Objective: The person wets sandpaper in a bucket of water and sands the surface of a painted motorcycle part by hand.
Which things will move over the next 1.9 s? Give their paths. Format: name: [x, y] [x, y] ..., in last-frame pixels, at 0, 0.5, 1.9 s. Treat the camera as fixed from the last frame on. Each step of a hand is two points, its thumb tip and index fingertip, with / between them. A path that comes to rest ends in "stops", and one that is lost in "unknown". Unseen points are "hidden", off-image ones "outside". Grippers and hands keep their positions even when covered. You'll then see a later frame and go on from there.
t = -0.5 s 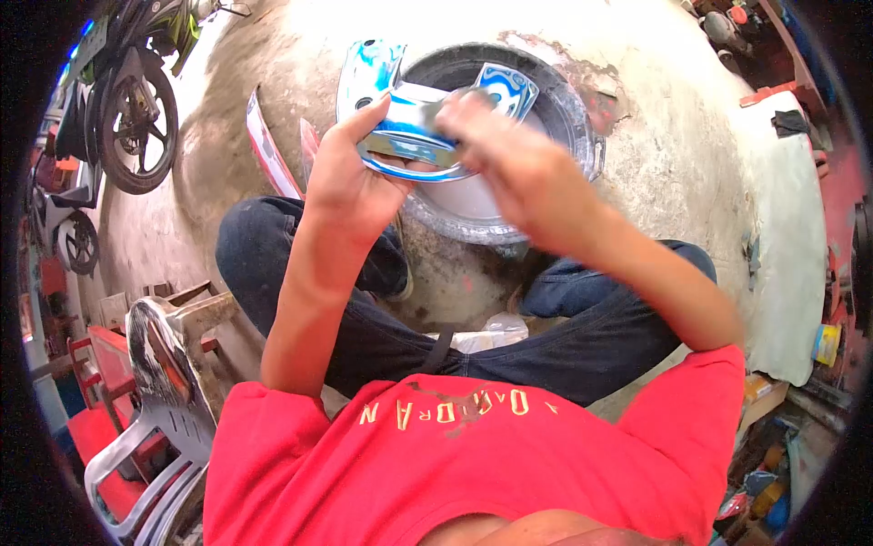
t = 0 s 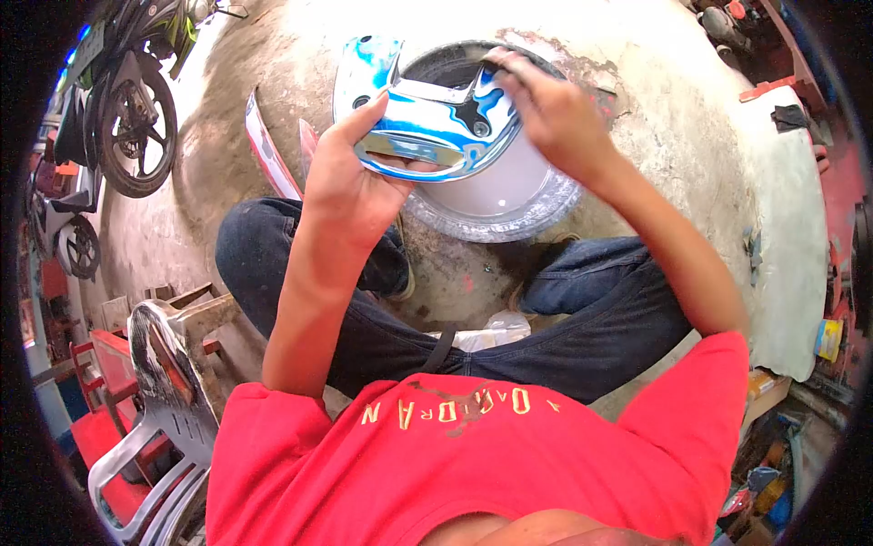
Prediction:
blue and white motorcycle part: [420, 123] [402, 119] [429, 131]
gray piece of sandpaper: [494, 63] [426, 120] [479, 57]
left hand: [377, 97]/[403, 85] [384, 96]/[414, 86] [404, 117]/[434, 105]
right hand: [506, 88]/[496, 66] [464, 167]/[438, 127] [501, 89]/[489, 58]

